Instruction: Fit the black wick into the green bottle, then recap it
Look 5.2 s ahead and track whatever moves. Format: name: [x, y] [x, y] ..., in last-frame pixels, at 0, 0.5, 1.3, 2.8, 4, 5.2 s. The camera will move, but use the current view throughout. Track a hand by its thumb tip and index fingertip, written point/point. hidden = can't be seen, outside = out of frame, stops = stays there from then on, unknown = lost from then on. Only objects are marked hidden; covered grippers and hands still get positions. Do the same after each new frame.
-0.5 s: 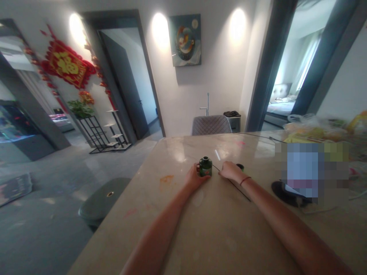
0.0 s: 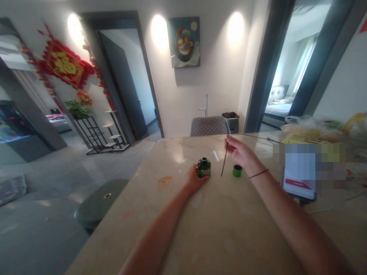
thin black wick stick: [225, 155] [226, 142] [211, 149] stops
short white wick stick: [216, 156] [216, 156] [216, 155] [210, 151] [204, 159] [205, 159]
right hand: [228, 141]/[227, 138] [229, 140]/[231, 139] [213, 165]/[213, 158] [217, 142]/[216, 142] [204, 159]/[201, 158] [215, 153]/[210, 154]

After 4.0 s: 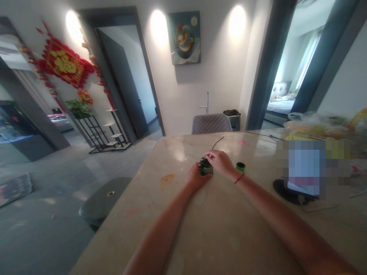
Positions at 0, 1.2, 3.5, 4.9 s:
green glass bottle: [206, 167] [207, 166] [203, 151] [203, 151]
thin black wick stick: [214, 147] [214, 147] [208, 136] [207, 135]
left hand: [211, 176]/[203, 166] [211, 176]/[203, 166] [194, 170]/[196, 167] [198, 170]/[196, 171]
right hand: [207, 157]/[204, 156] [218, 151]/[213, 151] [202, 160]/[205, 150] [202, 143]/[202, 142]

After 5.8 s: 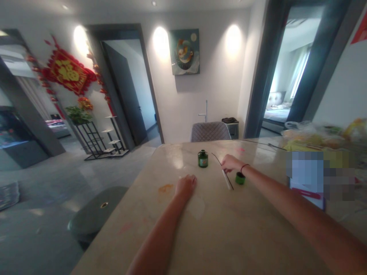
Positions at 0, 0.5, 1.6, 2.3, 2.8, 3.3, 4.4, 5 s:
green glass bottle: [203, 159] [203, 159] [203, 159] [203, 159] [201, 174] [201, 174] [207, 167] [207, 167]
green bottle cap: [240, 178] [240, 178] [216, 145] [203, 149] [201, 161] [202, 163] [207, 156] [208, 156]
thin black wick stick: [224, 170] [231, 178] [231, 183] [231, 183] [231, 183] [231, 183] [217, 163] [219, 163]
short white wick stick: [226, 180] [228, 184] [229, 185] [229, 185] [229, 185] [229, 185] [220, 170] [223, 171]
right hand: [222, 169]/[224, 171] [227, 175]/[225, 173] [216, 146]/[214, 148] [201, 154]/[202, 148] [202, 166]/[201, 155] unknown

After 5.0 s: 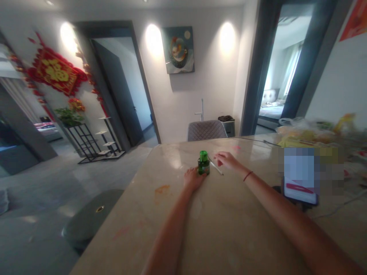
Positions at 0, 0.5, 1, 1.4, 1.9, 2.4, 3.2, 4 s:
green glass bottle: [204, 167] [203, 164] [203, 164] [203, 164] [203, 164] [204, 167] [206, 177] [203, 171]
green bottle cap: [204, 155] [203, 153] [203, 153] [203, 153] [203, 153] [205, 153] [207, 164] [205, 161]
left hand: [205, 174]/[200, 168] [201, 170]/[196, 173] [189, 175]/[191, 199] [203, 180]/[199, 182] [201, 187]/[187, 171] [200, 184]/[187, 170] [212, 185]/[205, 172] [213, 174]/[204, 165]
right hand: [214, 156]/[215, 161] [227, 170]/[236, 172] [226, 172]/[232, 190] [210, 168]/[215, 176] [203, 156]/[198, 150] [203, 158]/[202, 151] [203, 169]/[206, 163] [200, 164]/[206, 159]

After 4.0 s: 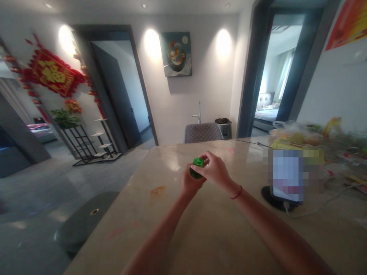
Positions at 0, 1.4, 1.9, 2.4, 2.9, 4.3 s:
green glass bottle: [196, 172] [195, 190] [195, 190] [193, 190] stops
green bottle cap: [198, 163] [204, 171] stops
left hand: [206, 175]/[198, 167] [210, 188]/[203, 183] [209, 187]/[201, 184] [210, 189]/[199, 182] stops
right hand: [193, 166]/[200, 160] [206, 176]/[198, 164] [205, 171]/[200, 163] [205, 169]/[202, 164] [205, 172]/[202, 164] [204, 173]/[201, 164]

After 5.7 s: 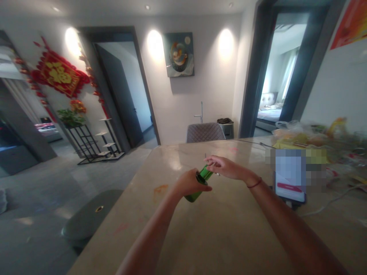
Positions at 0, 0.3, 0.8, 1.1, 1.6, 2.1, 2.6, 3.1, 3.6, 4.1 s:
green glass bottle: [195, 189] [196, 189] [196, 188] [195, 188] [195, 188] [195, 187] [192, 174] [195, 168] [197, 172] [201, 175]
green bottle cap: [206, 172] [207, 173] [213, 158] [218, 167] [233, 180] [234, 182] [233, 179] stops
left hand: [211, 190]/[200, 180] [211, 191]/[201, 182] [211, 190]/[201, 178] [211, 190]/[200, 178] [212, 190]/[201, 178] [210, 187]/[200, 176] [204, 171]/[194, 165] [205, 166]/[199, 156] [202, 171]/[198, 156] [202, 180]/[199, 169]
right hand: [208, 170]/[204, 162] [208, 170]/[204, 164] [214, 166]/[210, 153] [221, 173]/[216, 166] [239, 187]/[233, 180] [233, 181]/[227, 170] [207, 183]/[203, 173] [198, 183]/[191, 166] [198, 185]/[192, 165] unknown

